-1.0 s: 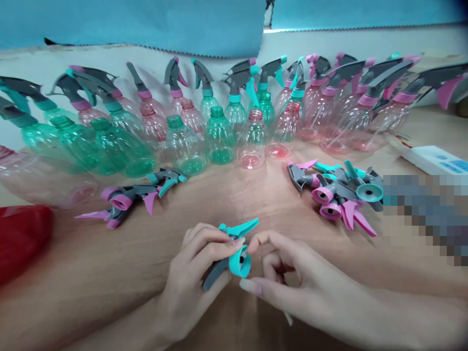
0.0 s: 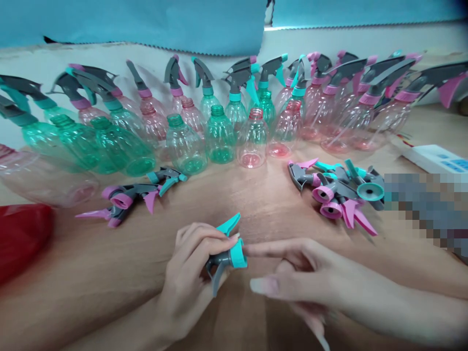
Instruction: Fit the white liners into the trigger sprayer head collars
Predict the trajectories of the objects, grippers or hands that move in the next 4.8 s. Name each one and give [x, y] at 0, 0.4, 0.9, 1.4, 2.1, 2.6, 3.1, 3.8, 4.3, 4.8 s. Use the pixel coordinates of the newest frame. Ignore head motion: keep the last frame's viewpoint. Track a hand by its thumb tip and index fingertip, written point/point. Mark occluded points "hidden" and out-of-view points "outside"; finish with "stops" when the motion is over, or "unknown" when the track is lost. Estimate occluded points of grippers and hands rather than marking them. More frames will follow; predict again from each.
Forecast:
teal and grey trigger sprayer head: [227, 254] [223, 252] [226, 253] [230, 258] [239, 274] [243, 287] [240, 279] [231, 260] [231, 269] [230, 270]
white ring liner: [235, 252] [234, 251] [238, 253] [240, 259] [257, 279] [261, 291] [258, 284] [259, 266] [247, 262] [244, 268]
left hand: [233, 251]/[239, 246] [229, 253]/[232, 244] [234, 257]/[236, 244] [236, 261]/[240, 249] [255, 290]/[254, 267] [262, 309]/[258, 281] [257, 294]/[256, 272] [242, 269]/[243, 249] [247, 281]/[245, 255] [242, 285]/[244, 258]
right hand: [253, 282]/[233, 251] [252, 283]/[230, 250] [250, 294]/[239, 259] [249, 293]/[245, 271] [257, 305]/[263, 284] [260, 317]/[275, 291] [260, 312]/[256, 293] [270, 275]/[289, 292] [253, 279]/[257, 280] [256, 280]/[249, 293]

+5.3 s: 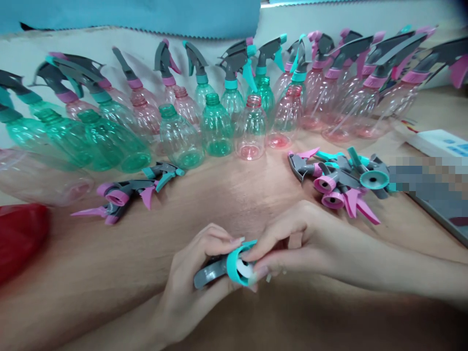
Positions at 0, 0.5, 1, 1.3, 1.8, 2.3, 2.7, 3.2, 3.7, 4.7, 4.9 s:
teal and grey trigger sprayer head: [230, 266] [229, 265] [228, 260] [227, 260] [228, 261] [228, 262] [226, 262] [229, 264] [231, 268] [375, 146] [349, 173]
white ring liner: [245, 268] [243, 269] [240, 262] [239, 258] [239, 258] [239, 260] [236, 261] [238, 262] [238, 268] [382, 136] hidden
left hand: [247, 281]/[247, 254] [243, 279]/[243, 251] [245, 271]/[240, 247] [244, 272]/[242, 248] [243, 274]/[241, 249] [244, 273]/[243, 249] [242, 273]/[238, 251] [244, 276]/[242, 249] [246, 280]/[244, 258] [238, 254]/[235, 234] [233, 247]/[234, 234]

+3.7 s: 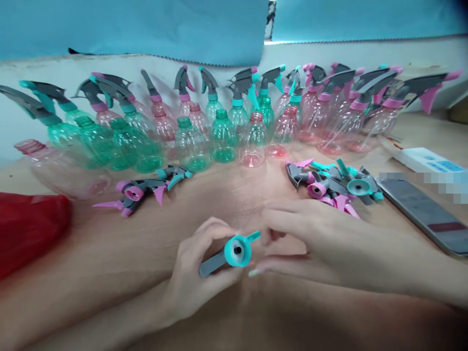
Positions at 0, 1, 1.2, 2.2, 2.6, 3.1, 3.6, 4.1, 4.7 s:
teal and grey trigger sprayer head: [231, 253] [354, 156] [336, 180] [330, 191] stops
white ring liner: [238, 251] [359, 148] hidden hidden hidden hidden hidden hidden hidden
pink and grey trigger sprayer head: [143, 189] [143, 189] [143, 189] [133, 199] [113, 266] [212, 276] [228, 267] [231, 262] [229, 262]
white ring liner: hidden [131, 194] [131, 194] [101, 207] [4, 286] [192, 270] [222, 249] [229, 241] [223, 237]
left hand: [244, 262]/[243, 242] [238, 243]/[236, 225] [234, 237]/[235, 225] [139, 205]/[131, 197] [141, 248]/[130, 230] [235, 272]/[232, 245] [250, 271]/[243, 237] [253, 271]/[247, 238] [248, 262]/[247, 245]
right hand: [257, 270]/[252, 251] [351, 159]/[341, 152] [324, 184]/[319, 176] [148, 223]/[140, 207] [118, 279]/[116, 239] [223, 263]/[214, 248] [242, 254]/[227, 228] [249, 246]/[230, 210] [264, 260]/[220, 235]

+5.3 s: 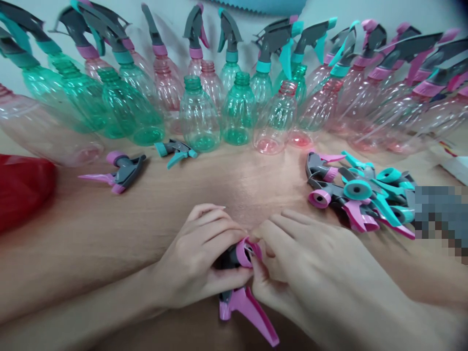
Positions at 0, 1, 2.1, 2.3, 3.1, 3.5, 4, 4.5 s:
pink and grey trigger sprayer head: [240, 273] [240, 268] [241, 269] [241, 269] [241, 275] [239, 279] [242, 279] [236, 264]
white ring liner: [249, 253] [250, 248] [249, 251] [248, 252] [248, 257] [246, 260] [247, 263] [238, 245]
left hand: [253, 262]/[252, 246] [257, 278]/[253, 239] [258, 280]/[255, 242] [258, 282]/[252, 243] [260, 286]/[253, 248] [260, 291]/[252, 253] [258, 290]/[247, 252] [251, 255]/[241, 239]
right hand: [273, 259]/[266, 269] [260, 246]/[256, 265] [266, 249]/[272, 269] [264, 251]/[261, 265] [266, 267]/[278, 292] [260, 269]/[263, 292] [260, 263]/[250, 282] [246, 248]/[254, 255]

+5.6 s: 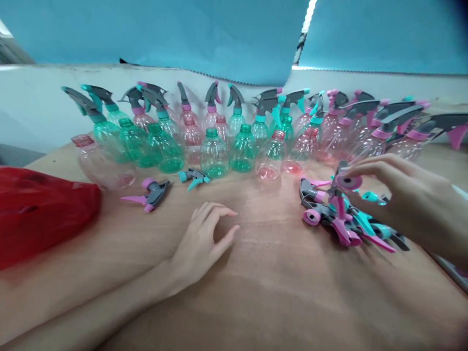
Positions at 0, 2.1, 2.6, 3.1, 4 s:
pink and grey trigger sprayer head: [341, 193] [331, 213] stops
white ring liner: [348, 180] [324, 206] stops
teal and grey trigger sprayer head: [194, 177] [262, 238] [263, 245] [265, 250] [244, 257]
white ring liner: hidden [281, 230] [281, 236] [277, 240] [255, 241]
right hand: [348, 190]/[340, 184] [275, 252]/[269, 227] [274, 259]/[266, 230] [270, 267]/[262, 234] [265, 242]/[254, 223]

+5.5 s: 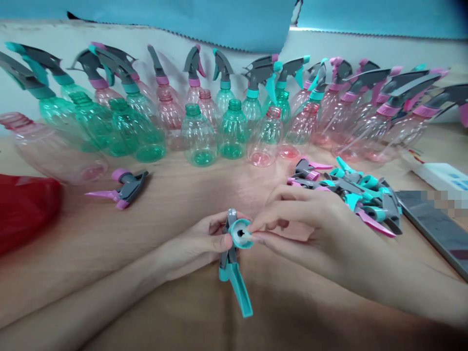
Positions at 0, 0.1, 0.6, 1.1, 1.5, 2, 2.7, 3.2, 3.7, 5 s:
teal and grey trigger sprayer head: [235, 247] [235, 247] [235, 244] [232, 241] [233, 246] [231, 247] [232, 250] [233, 256] [236, 273] [231, 255]
white ring liner: [241, 234] [242, 234] [242, 232] [239, 227] [242, 233] [239, 235] [240, 238] [242, 246] [248, 265] [241, 242]
left hand: [238, 242]/[248, 227] [237, 242]/[248, 225] [243, 241]/[248, 225] [237, 237]/[241, 237] [243, 247]/[241, 243] [237, 250]/[242, 246] [237, 255]/[243, 250] [241, 267]/[245, 253] [246, 289]/[247, 270] [239, 262]/[246, 250]
right hand: [256, 237]/[253, 241] [257, 237]/[249, 242] [258, 252]/[246, 263] [256, 246]/[245, 257] [254, 263]/[260, 272] [254, 253]/[243, 259] [252, 252]/[245, 242] [251, 254]/[244, 246] [251, 267]/[265, 264] [252, 252]/[240, 259]

